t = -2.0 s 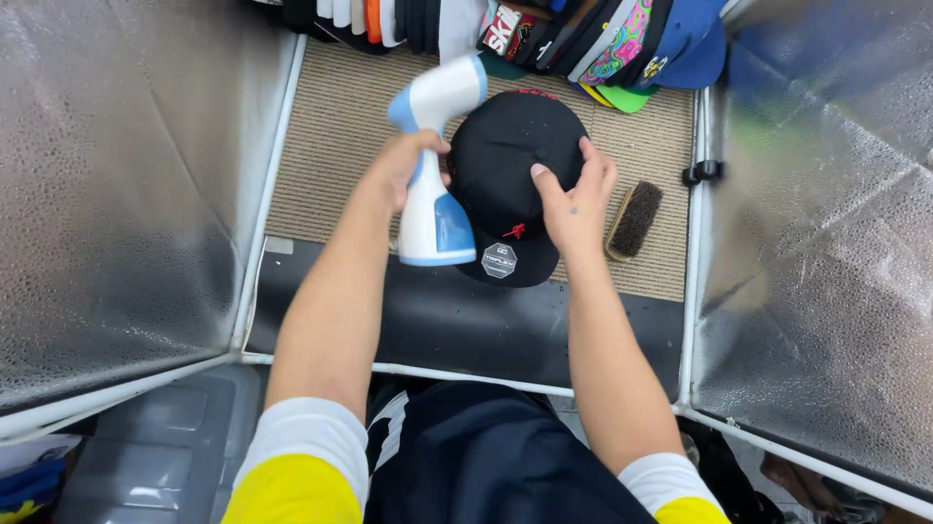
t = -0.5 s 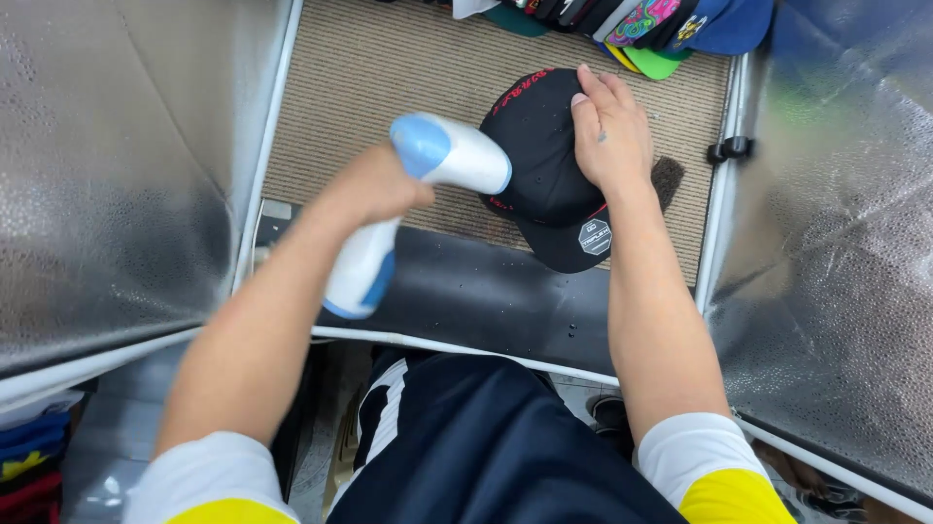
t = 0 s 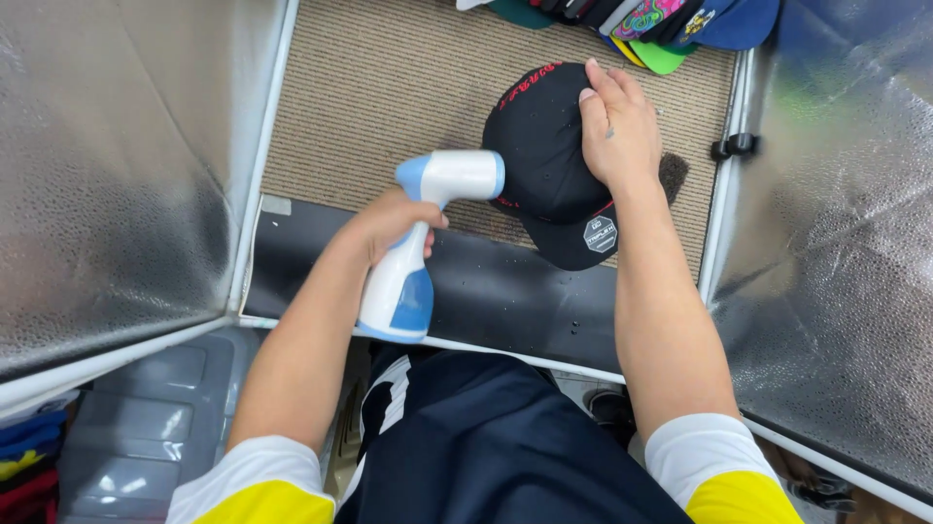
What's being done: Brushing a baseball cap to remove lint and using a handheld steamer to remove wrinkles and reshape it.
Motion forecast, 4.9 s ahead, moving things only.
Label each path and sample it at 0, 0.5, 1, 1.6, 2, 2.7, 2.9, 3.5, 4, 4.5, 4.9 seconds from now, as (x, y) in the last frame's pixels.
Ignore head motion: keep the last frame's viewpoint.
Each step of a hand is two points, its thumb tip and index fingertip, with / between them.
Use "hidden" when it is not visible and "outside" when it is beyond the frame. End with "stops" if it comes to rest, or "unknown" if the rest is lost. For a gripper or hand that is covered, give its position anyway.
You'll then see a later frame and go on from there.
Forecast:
white and blue handheld steamer: (414, 236) (411, 250) (406, 268) (413, 288) (412, 284) (419, 214) (409, 180) (408, 228) (402, 161) (468, 38) (494, 18)
left hand: (441, 221)/(440, 215) (439, 238)/(436, 236) (400, 272)/(431, 256) (415, 272)/(440, 258) (422, 266)/(436, 253) (445, 209)/(442, 197) (438, 170)/(431, 168) (436, 217)/(436, 211) (431, 158)/(425, 150) (500, 81)/(495, 74) (511, 58)/(509, 60)
right hand: (589, 93)/(587, 64) (588, 92)/(587, 65) (591, 93)/(590, 65) (591, 94)/(590, 65) (591, 93)/(590, 65) (586, 94)/(587, 65) (587, 93)/(586, 65) (586, 93)/(585, 66) (587, 92)/(586, 64) (616, 85)/(600, 75) (626, 86)/(606, 77)

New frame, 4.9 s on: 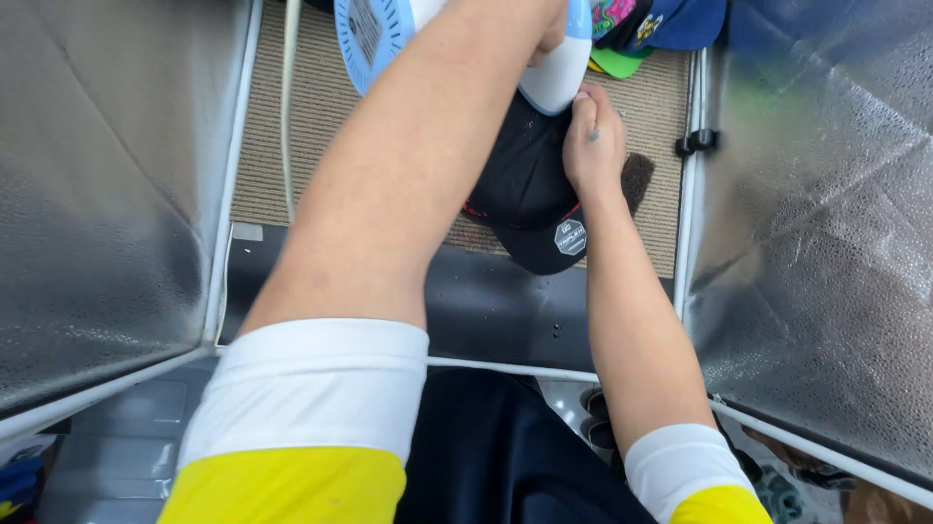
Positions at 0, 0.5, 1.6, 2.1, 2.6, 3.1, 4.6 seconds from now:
white and blue handheld steamer: (459, 36) (367, 174) (400, 241) (400, 233) (395, 257) (580, 200) (629, 181)
black baseball cap with red embroidery: (525, 175) (521, 174) (524, 187) (509, 169) (496, 151) (495, 152) (501, 159)
left hand: (479, 75)/(478, 76) (410, 174)/(400, 154) (424, 244)/(391, 208) (412, 234)/(407, 232) (421, 247)/(406, 251) (603, 244)/(576, 192) (537, 89)/(539, 70)
right hand: (588, 97)/(570, 89) (575, 101)/(569, 89) (531, 124)/(569, 102) (571, 132)/(590, 117) (540, 101)/(540, 86) (552, 270)/(579, 209) (605, 199)/(653, 93)

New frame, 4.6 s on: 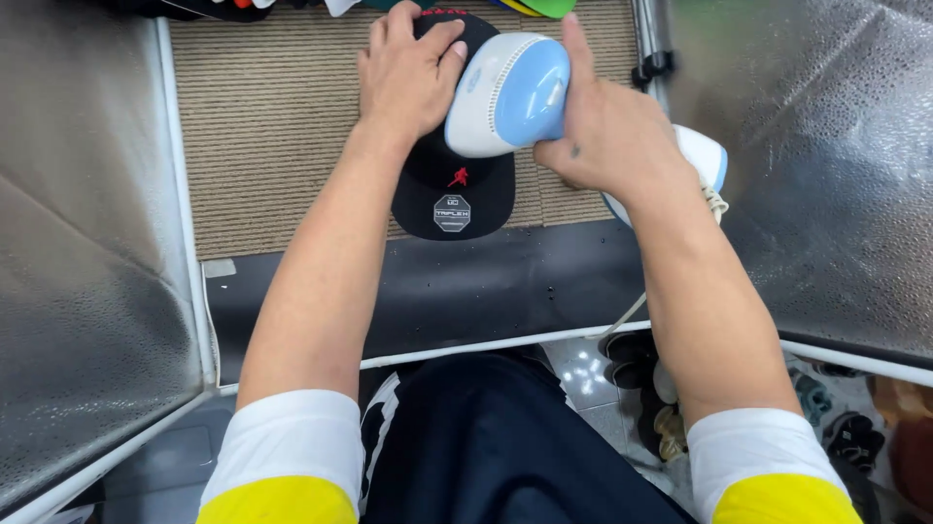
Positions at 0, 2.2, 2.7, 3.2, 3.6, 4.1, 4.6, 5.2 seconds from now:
white and blue handheld steamer: (576, 124) (498, 236) (599, 236) (599, 256) (527, 161) (383, 243) (380, 243) (343, 236)
black baseball cap with red embroidery: (445, 131) hidden hidden (456, 133) (415, 126) (442, 118) stops
right hand: (555, 148)/(578, 24) (462, 251)/(440, 179) (565, 248)/(573, 190) (586, 273)/(614, 203) (514, 198)/(560, 129) (474, 55)/(466, 33) (471, 55)/(459, 39) (440, 64)/(430, 10)

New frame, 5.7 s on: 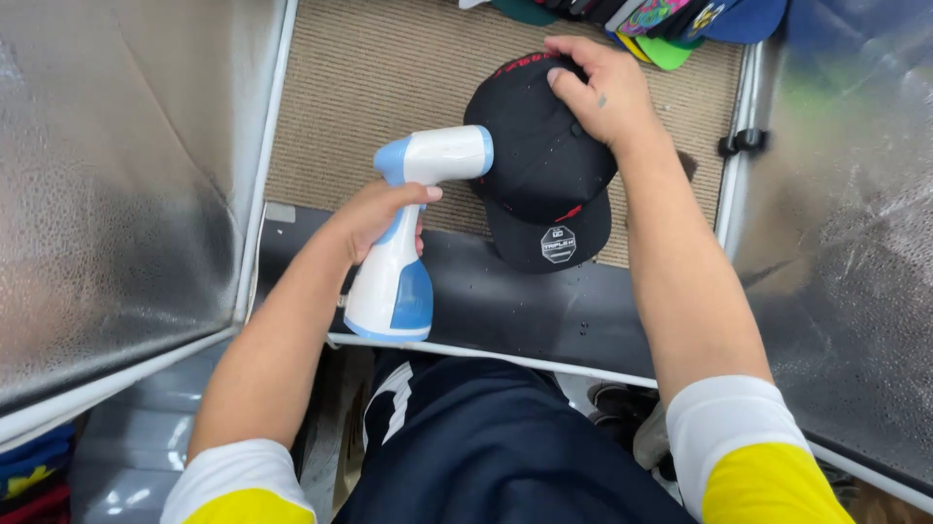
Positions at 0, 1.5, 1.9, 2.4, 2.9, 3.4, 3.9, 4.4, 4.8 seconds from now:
white and blue handheld steamer: (405, 226) (469, 45) (449, 70) (457, 89) (402, 227) (446, 122) (293, 66) (280, 65) (271, 64)
black baseball cap with red embroidery: (542, 157) (533, 161) (536, 161) (532, 158) (537, 153) (541, 152) (527, 155) stops
wooden bristle brush: (679, 172) (679, 172) (679, 172) (679, 172) (679, 172) (679, 172) (679, 172) (679, 172) (678, 193)
left hand: (437, 196)/(433, 197) (522, 71)/(516, 52) (504, 105)/(469, 61) (513, 86)/(476, 65) (434, 204)/(422, 194) (475, 107)/(459, 100) (325, 63)/(266, 48) (323, 77)/(263, 71) (465, 211)/(427, 187)
right hand: (556, 77)/(546, 44) (596, 55)/(579, 65) (587, 52)/(576, 57) (587, 51)/(574, 57) (591, 51)/(583, 68) (594, 61)/(583, 89) (612, 106)/(612, 109) (672, 126)/(695, 125) (660, 154)/(696, 125)

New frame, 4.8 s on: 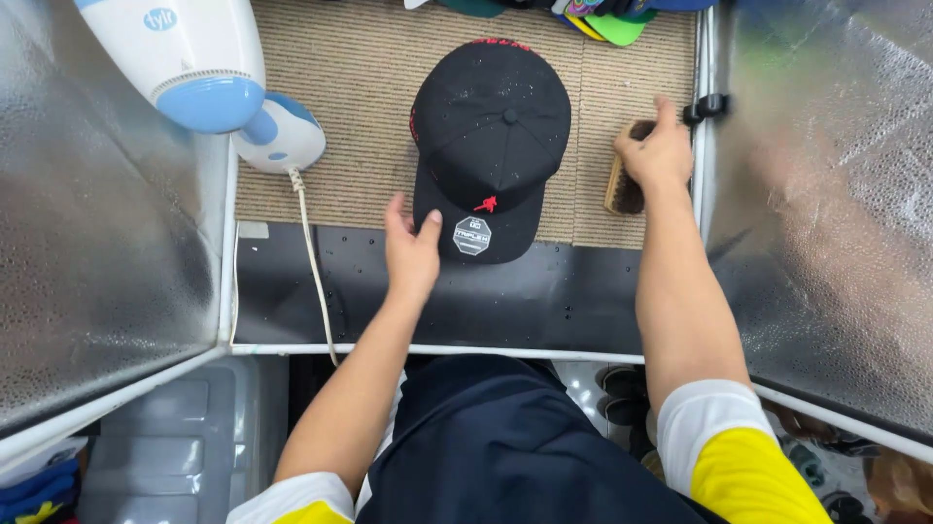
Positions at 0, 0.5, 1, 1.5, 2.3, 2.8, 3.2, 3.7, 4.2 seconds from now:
wooden bristle brush: (630, 172) (446, 144) (522, 18) (458, 60) outside (553, 92) (624, 125) (580, 36) (640, 86)
left hand: (435, 214)/(397, 195) (437, 221)/(425, 212) (439, 225)/(426, 218) stops
right hand: (624, 136)/(657, 103) (498, 190)/(459, 158) (575, 101)/(560, 40) (524, 147)/(488, 107) (456, 47)/(496, 19) (556, 167)/(552, 129) (598, 186)/(618, 142) (565, 87)/(564, 48) (608, 154)/(628, 109)

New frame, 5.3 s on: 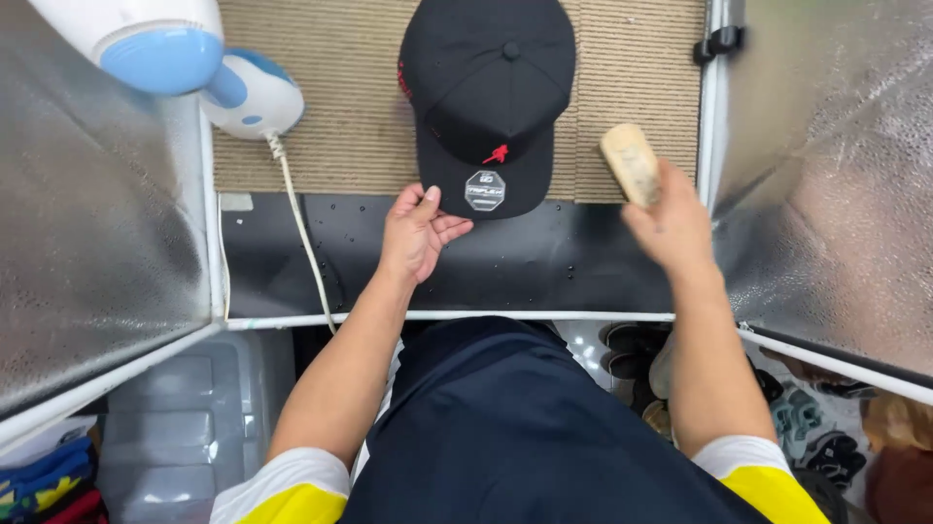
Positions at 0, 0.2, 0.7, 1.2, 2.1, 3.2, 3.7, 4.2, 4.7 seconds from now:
black baseball cap with red embroidery: (485, 102) (490, 99) (486, 102) (496, 93) (495, 100) (487, 95) (485, 86) (487, 81) (490, 71)
wooden bristle brush: (636, 170) (502, 206) (446, 174) (439, 162) (490, 239) (558, 173) (549, 128) (609, 55) outside
left hand: (432, 191)/(433, 195) (406, 177)/(442, 194) (352, 195)/(428, 194) (381, 183)/(431, 190) (437, 185)/(440, 199) (439, 183)/(442, 186) (439, 175)/(429, 192) (437, 176)/(400, 141) (521, 127)/(511, 92)
right hand: (630, 208)/(662, 163) (504, 243)/(517, 182) (452, 211)/(462, 152) (442, 200)/(453, 145) (500, 266)/(501, 222) (562, 205)/(571, 155) (548, 173)/(575, 117) (598, 95)/(626, 51) (562, 3)/outside

